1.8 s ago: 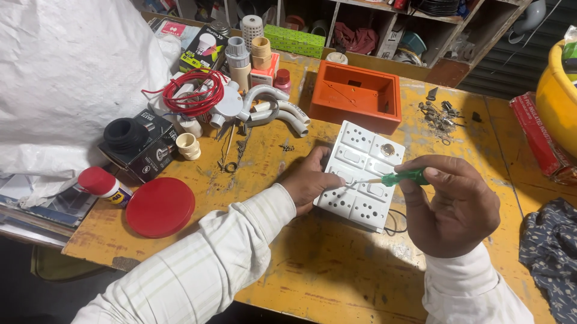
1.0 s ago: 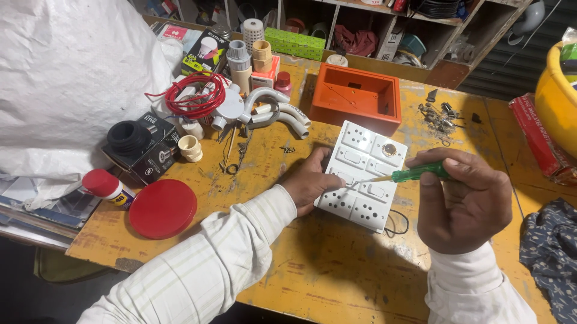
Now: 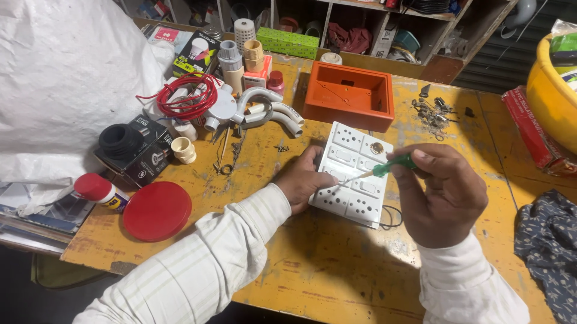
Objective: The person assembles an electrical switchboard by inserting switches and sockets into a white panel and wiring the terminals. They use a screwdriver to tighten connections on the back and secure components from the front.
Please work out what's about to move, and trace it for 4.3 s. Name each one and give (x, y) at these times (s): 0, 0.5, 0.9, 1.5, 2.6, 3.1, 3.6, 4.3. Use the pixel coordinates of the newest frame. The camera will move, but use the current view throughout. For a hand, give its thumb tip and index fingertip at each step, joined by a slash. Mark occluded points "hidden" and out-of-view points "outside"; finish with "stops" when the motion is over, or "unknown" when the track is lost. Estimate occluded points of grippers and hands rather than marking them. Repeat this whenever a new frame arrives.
white switchboard panel: (352, 175) (351, 160) (341, 132) (326, 126) (322, 120) (330, 123) (347, 128) (371, 182)
green-handled screwdriver: (379, 171) (567, 123) (563, 88) (477, 97) (405, 152) stops
left hand: (335, 180)/(333, 155) (330, 170)/(329, 146) (320, 158)/(318, 128) (313, 151)/(315, 122) (314, 145)/(315, 122) (319, 148)/(322, 124) (319, 146)/(310, 115) (288, 122)/(295, 133)
right hand: (400, 167)/(416, 158) (572, 134)/(562, 127) (527, 132)/(519, 123) (447, 140)/(448, 119) (401, 180)/(409, 165) (374, 158)/(366, 141) (385, 156)/(380, 135) (414, 151)/(400, 158)

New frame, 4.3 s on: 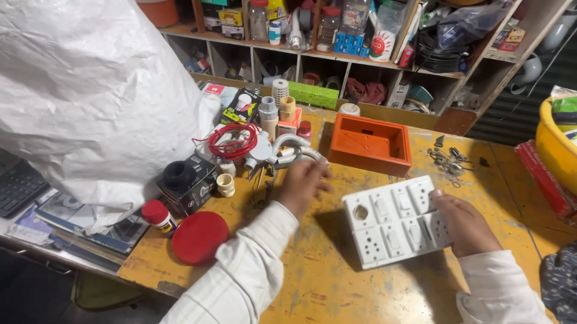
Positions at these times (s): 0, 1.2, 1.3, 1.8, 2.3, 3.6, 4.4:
white switchboard panel: (398, 222) (369, 235) stops
left hand: (323, 163)/(328, 173) (361, 200)/(360, 198) (368, 206)/(368, 202) (369, 204)/(374, 192) (360, 185)/(367, 178) (374, 202)/(374, 178) (360, 298)/(358, 297)
right hand: (438, 196)/(425, 202) (387, 208)/(388, 205) (381, 208)/(381, 205) (379, 208)/(381, 206) (380, 210)/(383, 210) (389, 207)/(395, 208) (417, 197)/(419, 198)

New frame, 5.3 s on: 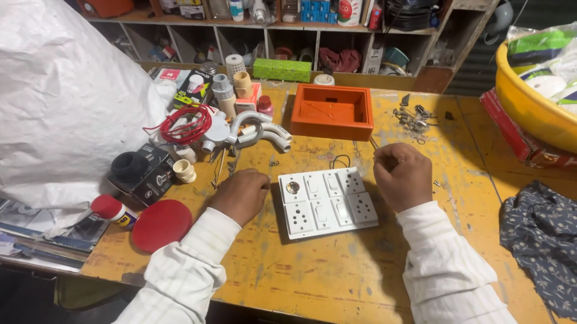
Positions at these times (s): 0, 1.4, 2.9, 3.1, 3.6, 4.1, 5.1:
white switchboard panel: (327, 202) (337, 185) (338, 183) (338, 181) (320, 136) (256, 127) (299, 150)
left hand: (266, 190)/(265, 188) (340, 224)/(355, 167) (340, 220)/(363, 155) (339, 220)/(361, 154) (329, 186)/(300, 93) (217, 116)/(276, 102) (254, 118)/(321, 122)
right hand: (380, 161)/(379, 158) (373, 157)/(372, 154) (381, 155)/(376, 148) (383, 155)/(376, 144) (393, 147)/(384, 139) (267, 195)/(264, 186) (356, 138)/(355, 135)

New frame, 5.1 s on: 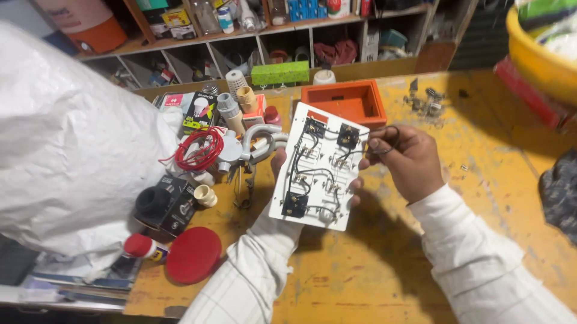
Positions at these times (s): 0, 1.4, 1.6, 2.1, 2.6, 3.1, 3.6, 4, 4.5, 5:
white switchboard panel: (319, 167) (321, 177) (320, 177) (321, 179) (319, 177) (317, 177) (313, 178) (318, 174) (356, 219) (350, 214)
left hand: (268, 146)/(335, 135) (278, 158)/(347, 147) (278, 157)/(351, 151) (280, 157)/(352, 152) (276, 155)/(347, 149) (272, 156)/(346, 147) (273, 156)/(344, 151) (277, 154)/(345, 149) (374, 262)/(358, 183) (365, 258)/(356, 180)
right hand: (374, 142)/(372, 139) (372, 152)/(374, 133) (372, 152)/(373, 141) (369, 158)/(371, 154) (367, 160)/(371, 152) (370, 161)/(371, 153) (370, 164)/(370, 151) (369, 163)/(371, 144) (402, 129)/(407, 130) (404, 140)/(409, 140)

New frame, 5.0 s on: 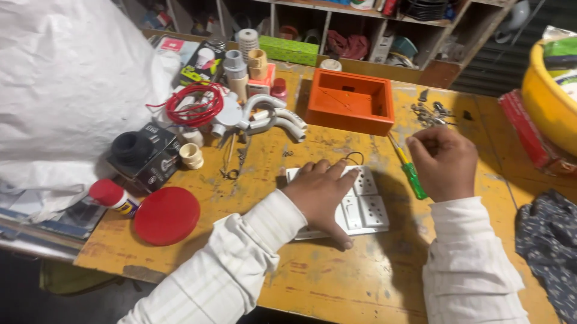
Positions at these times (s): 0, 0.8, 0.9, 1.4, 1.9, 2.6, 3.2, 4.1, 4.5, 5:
white switchboard panel: (339, 202) (310, 217) (309, 217) (308, 230) (305, 233) (305, 234) stops
green-handled screwdriver: (408, 166) (435, 149) (429, 144) (385, 163) (371, 170) (356, 175) (349, 168) (345, 169) stops
left hand: (343, 249)/(353, 170) (309, 169)/(321, 168) (309, 172)/(323, 172) (319, 181)/(327, 181) (320, 186)/(327, 185) (317, 183)/(324, 184) (316, 182)/(324, 182) (316, 186)/(326, 183) stops
right hand: (413, 141)/(417, 141) (468, 120)/(496, 107) (464, 120)/(491, 109) (406, 149)/(435, 142) (395, 153)/(424, 141) (383, 168)/(397, 157) (380, 157)/(395, 165) (373, 167)/(392, 160) (373, 161)/(395, 157) (367, 162)/(387, 157)

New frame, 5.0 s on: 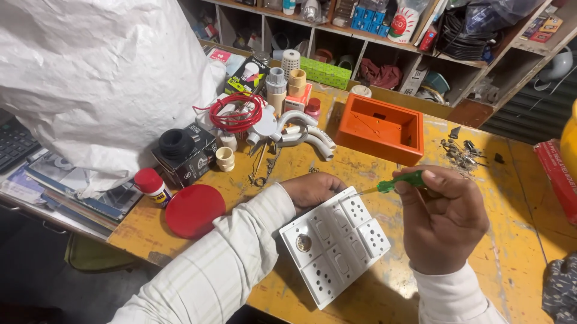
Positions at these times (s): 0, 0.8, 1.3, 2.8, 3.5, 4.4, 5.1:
white switchboard panel: (334, 247) (346, 240) stops
green-handled screwdriver: (383, 186) (444, 174) (395, 188) stops
left hand: (345, 202)/(353, 200) (345, 185)/(355, 186) (311, 156)/(311, 153) (364, 178)/(364, 170) (345, 147)/(368, 155) (367, 174)/(367, 167) (365, 180)/(362, 167)
right hand: (407, 184)/(428, 181) (476, 166)/(503, 174) (424, 198)/(433, 194) (369, 189)/(373, 188) (388, 176)/(393, 178) (370, 190)/(375, 189) (385, 225)/(385, 215)

